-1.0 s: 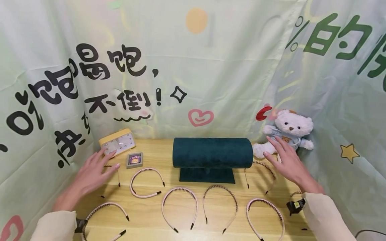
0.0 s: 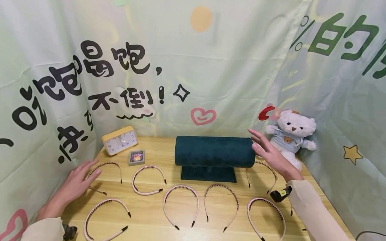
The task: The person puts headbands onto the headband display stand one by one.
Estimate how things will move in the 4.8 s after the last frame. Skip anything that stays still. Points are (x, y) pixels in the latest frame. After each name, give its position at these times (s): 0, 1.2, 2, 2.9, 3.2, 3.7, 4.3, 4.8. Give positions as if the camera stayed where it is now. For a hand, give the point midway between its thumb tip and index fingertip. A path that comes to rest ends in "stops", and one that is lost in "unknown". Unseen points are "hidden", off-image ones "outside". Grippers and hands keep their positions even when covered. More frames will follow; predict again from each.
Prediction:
left hand: (100, 166) (99, 173) (93, 173) (92, 173) (90, 173) (88, 173) (85, 172) (85, 173)
right hand: (255, 137) (248, 144) stops

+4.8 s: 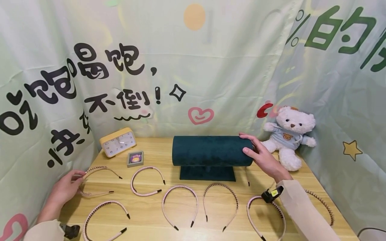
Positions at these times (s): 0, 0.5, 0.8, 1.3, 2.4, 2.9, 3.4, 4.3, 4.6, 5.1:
thin pink-brown braided headband: (98, 179) (98, 178) (98, 178) (97, 173) (110, 158) (128, 153) (144, 148) (167, 147) (171, 148) (173, 150)
left hand: (83, 176) (84, 176) (82, 175) (87, 168) (109, 150) (128, 145) (144, 141) (168, 138) (173, 140) (177, 139)

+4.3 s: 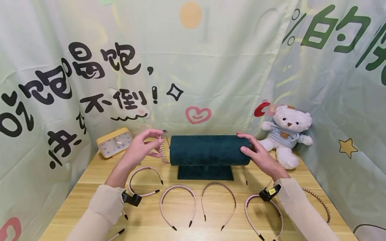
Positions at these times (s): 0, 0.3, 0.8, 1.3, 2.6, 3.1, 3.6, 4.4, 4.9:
thin pink-brown braided headband: (164, 147) (168, 148) (170, 150) (171, 151) (183, 151) (189, 151) (195, 151) (204, 151) (209, 151)
left hand: (166, 138) (171, 139) (174, 139) (175, 139) (187, 141) (194, 141) (200, 142) (208, 141) (213, 142)

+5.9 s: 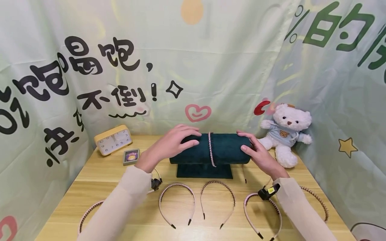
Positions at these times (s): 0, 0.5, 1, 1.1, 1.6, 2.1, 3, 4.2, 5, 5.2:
light pink toothed headband: (156, 175) (156, 175) (156, 175) (156, 175) (156, 175) (156, 175) (142, 179) (138, 179) (135, 174) (134, 174)
left hand: (203, 140) (171, 141) (146, 152) (143, 155) (136, 167) (137, 173) (137, 176) (133, 172) (127, 168) (126, 167)

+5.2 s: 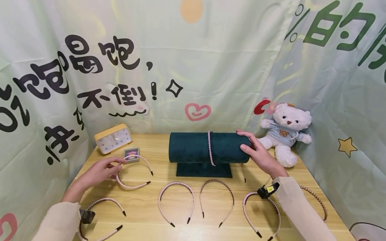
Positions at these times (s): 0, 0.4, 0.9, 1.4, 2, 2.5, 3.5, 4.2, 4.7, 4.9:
light pink toothed headband: (133, 171) (132, 170) (134, 169) (137, 163) (147, 153) (157, 149) (169, 147) stops
left hand: (126, 166) (124, 162) (129, 160) (136, 154) (146, 144) (157, 140) (173, 135) (176, 135) (175, 138) (175, 139)

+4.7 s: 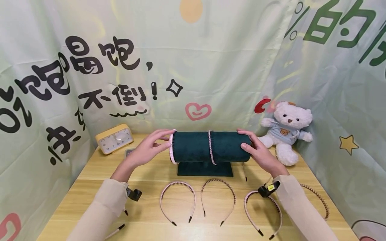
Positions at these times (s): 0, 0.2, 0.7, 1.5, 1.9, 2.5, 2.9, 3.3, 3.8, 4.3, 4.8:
light pink toothed headband: (172, 147) (172, 146) (177, 147) (189, 146) (194, 146) (201, 147) (203, 147) stops
left hand: (175, 138) (175, 139) (181, 139) (194, 139) (199, 139) (205, 139) (208, 139) (208, 140) (210, 141) (210, 140) (202, 139)

